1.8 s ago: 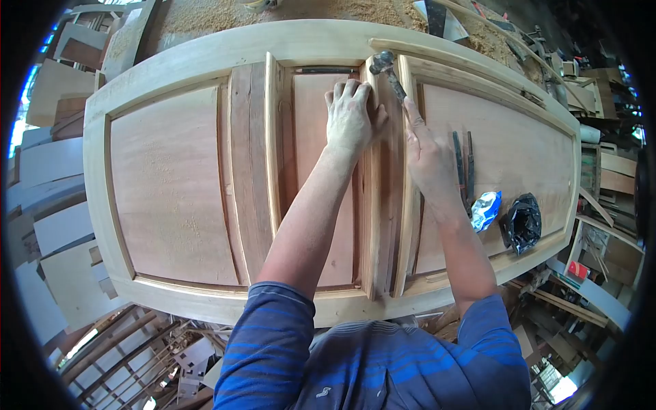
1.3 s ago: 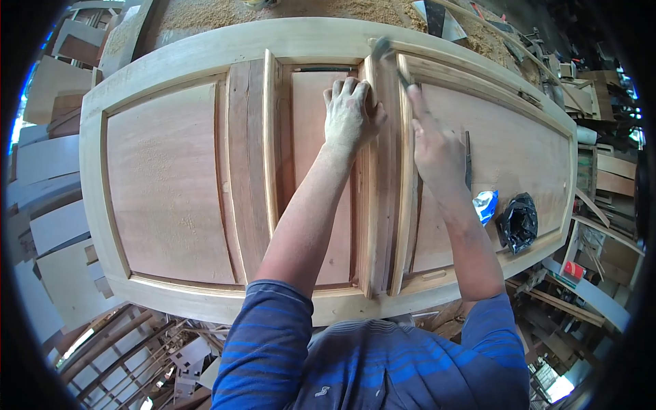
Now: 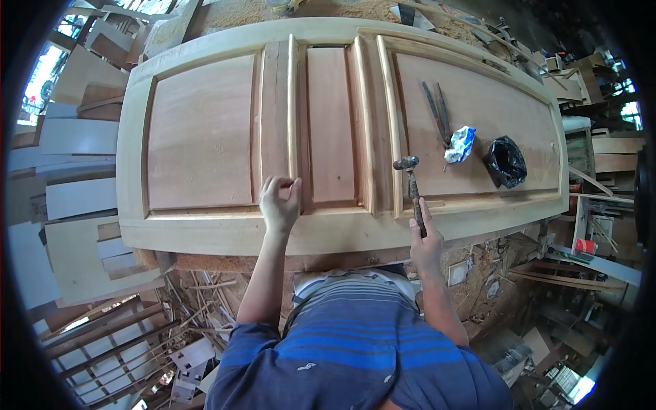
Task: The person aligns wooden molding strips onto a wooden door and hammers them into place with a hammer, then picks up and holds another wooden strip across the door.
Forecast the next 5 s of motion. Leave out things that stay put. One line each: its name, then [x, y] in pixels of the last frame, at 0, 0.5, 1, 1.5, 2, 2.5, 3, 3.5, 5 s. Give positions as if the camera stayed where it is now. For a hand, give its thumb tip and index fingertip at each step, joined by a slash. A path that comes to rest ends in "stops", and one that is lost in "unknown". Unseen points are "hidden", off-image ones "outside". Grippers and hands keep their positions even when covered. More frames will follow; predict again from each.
ball-peen hammer: [414, 190] [399, 195] [388, 210] [377, 215] [369, 223] [369, 224] [370, 223] [369, 205] [370, 194]
left hand: [297, 182]/[292, 182] [289, 222]/[289, 217] [289, 221]/[289, 215] [289, 221]/[302, 206] [289, 224]/[299, 208] [292, 223]/[301, 208] [296, 224]/[304, 200] [269, 230]/[271, 222] [264, 198]/[264, 195]
right hand: [414, 222]/[423, 198] [397, 225]/[408, 203] [387, 240]/[398, 220] [375, 245]/[386, 225] [366, 252]/[376, 234] [367, 252]/[377, 234] [368, 251]/[379, 232] [372, 235]/[380, 214] [389, 223]/[391, 200]

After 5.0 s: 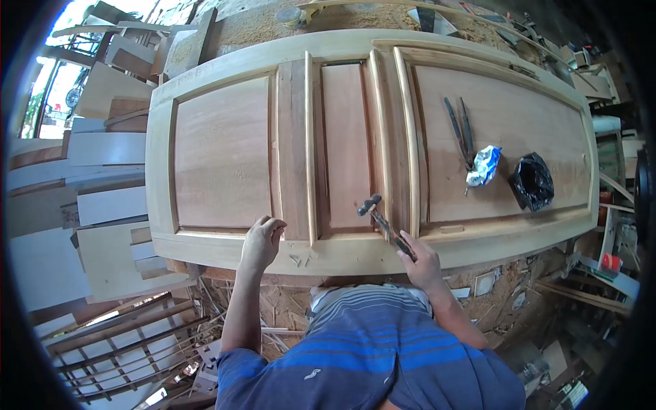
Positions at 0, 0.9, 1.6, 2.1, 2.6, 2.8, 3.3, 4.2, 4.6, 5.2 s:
ball-peen hammer: [384, 224] [387, 144] [388, 119] [352, 49] [321, 45] [319, 51] [317, 48] [316, 52] [372, 45] [375, 43]
light wooden molding strip: [310, 147] [310, 147] [308, 59] [308, 57] [309, 58] hidden hidden hidden [308, 67] [311, 142]
left hand: [280, 228]/[281, 224] [295, 55]/[293, 57] [302, 55]/[301, 56] [307, 59]/[302, 53] [306, 59]/[296, 54] [307, 57]/[296, 55] [307, 60]/[296, 55] [308, 58]/[296, 56] [313, 66]/[300, 62] [310, 73]/[303, 71]
right hand: [402, 253]/[404, 231] [393, 170]/[397, 157] [393, 148]/[397, 136] [363, 75]/[364, 60] [339, 64]/[333, 45] [339, 69]/[329, 49] [341, 70]/[327, 48] [343, 73]/[328, 53] [376, 71]/[379, 53] [380, 68]/[384, 51]

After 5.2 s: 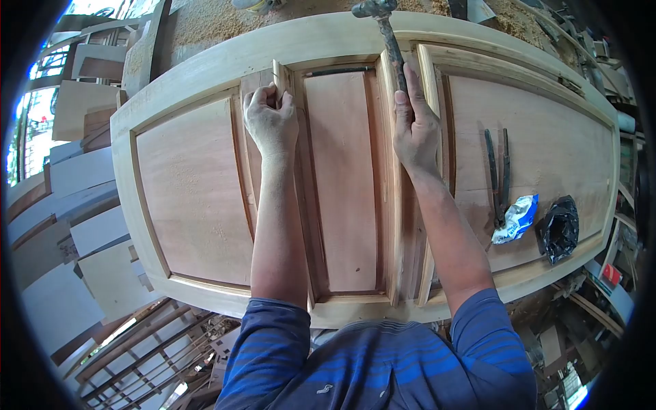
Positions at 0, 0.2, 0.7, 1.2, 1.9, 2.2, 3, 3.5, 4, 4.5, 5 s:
ball-peen hammer: [393, 47] [392, 47] [390, 48] [393, 51] [381, 47] [375, 59] [271, 68] [281, 75] [274, 60] [317, 95] [341, 92]
light wooden molding strip: [298, 184] [296, 187] [299, 186] [290, 183] [295, 184] [296, 190] [307, 171] [307, 176] [303, 181] [298, 186] [298, 184]
right hand: [400, 93]/[408, 63] [398, 94]/[405, 65] [397, 96]/[404, 66] [396, 94]/[407, 65] [394, 97]/[402, 67] [388, 103]/[395, 71] [318, 112]/[291, 79] [324, 106]/[297, 76] [328, 104]/[297, 69] [324, 131]/[329, 106] [343, 134]/[353, 107]

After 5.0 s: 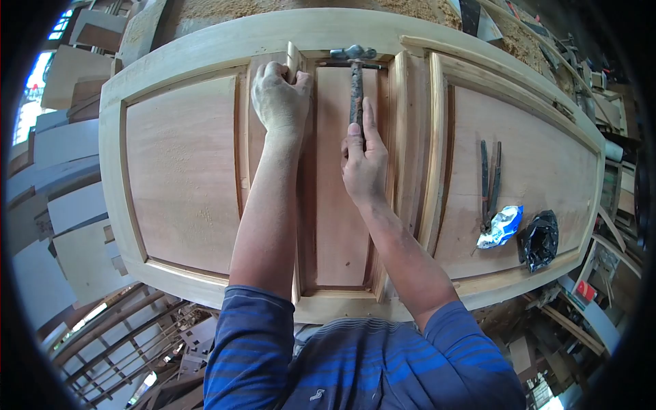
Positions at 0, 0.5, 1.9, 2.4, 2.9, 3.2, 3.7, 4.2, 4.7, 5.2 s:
ball-peen hammer: [356, 85] [355, 85] [307, 65] [301, 37] [304, 59] [298, 61] [304, 59] [399, 97] [423, 116] [423, 132]
left hand: [299, 72]/[285, 73] [301, 73]/[286, 73] [302, 72]/[288, 73] [301, 72]/[288, 74] [304, 72]/[289, 73] [305, 72]/[290, 72] [305, 71]/[289, 74] [300, 76]/[286, 71] [297, 215]/[285, 202] [297, 219]/[286, 211]
right hand: [353, 126]/[364, 101] [351, 134]/[363, 104] [343, 97]/[325, 65] [340, 95]/[323, 57] [350, 95]/[325, 64] [357, 93]/[325, 64] [345, 89]/[317, 62] [396, 154]/[411, 122] [408, 163]/[429, 138] [410, 162]/[430, 139]

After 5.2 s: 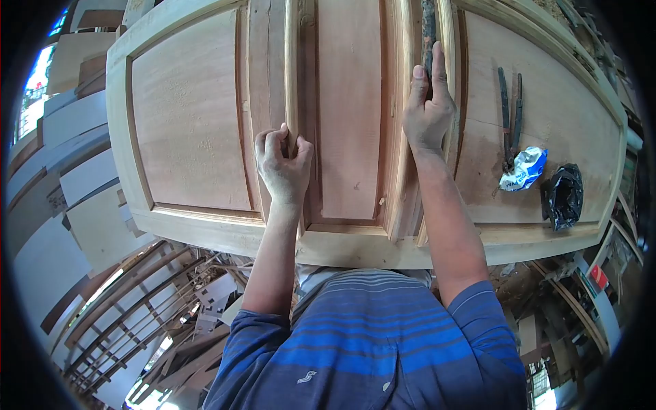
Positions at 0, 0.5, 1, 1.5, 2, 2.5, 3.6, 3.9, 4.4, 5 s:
ball-peen hammer: [428, 36] [418, 111] [410, 250] [417, 247] [410, 188] [391, 146] [294, 129] [295, 129] [294, 132] [345, 131]
light wooden molding strip: [291, 97] [293, 123] [293, 123] [293, 123] [293, 123] [294, 104] stops
left hand: [298, 138]/[286, 129] [275, 239]/[272, 233] [288, 259]/[285, 258] [264, 213]/[260, 205] [271, 107]/[272, 99] [276, 101]/[276, 95] [286, 104]/[261, 90] [289, 107]/[264, 89] [288, 109]/[262, 89] [294, 131]/[277, 118]
right hand: [418, 69]/[438, 43] [413, 161]/[430, 134] [400, 279]/[416, 268] [403, 277]/[421, 264] [407, 230]/[422, 211] [392, 193]/[405, 167] [335, 180]/[317, 152] [334, 181]/[316, 156] [338, 175]/[316, 149] [365, 187]/[367, 161]

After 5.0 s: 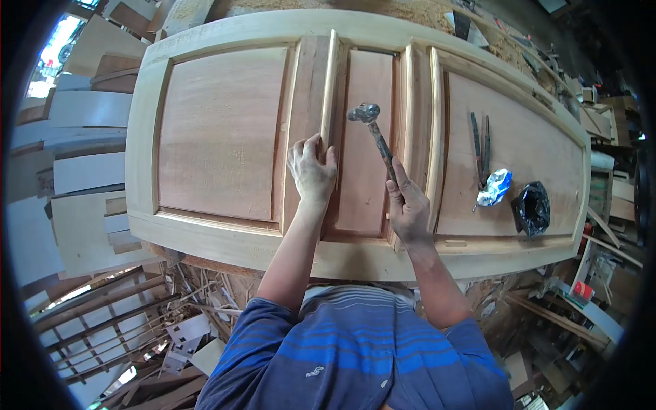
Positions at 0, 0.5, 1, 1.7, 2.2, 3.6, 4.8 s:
ball-peen hammer: [379, 140] [373, 143] [356, 133] [365, 128] [344, 136] [342, 141] [416, 255]
light wooden molding strip: [326, 128] [325, 130] [326, 130] [325, 131] [325, 132] [324, 135] [323, 163]
left hand: [328, 149]/[316, 137] [328, 151]/[318, 140] [329, 151]/[317, 141] [329, 152]/[318, 141] [329, 150]/[317, 140] [328, 152]/[317, 141] [306, 273]/[304, 266]
right hand: [388, 183]/[395, 158] [384, 180]/[390, 155] [373, 177]/[374, 149] [369, 177]/[369, 149] [368, 174]/[362, 146] [368, 176]/[359, 150] [408, 283]/[423, 266]

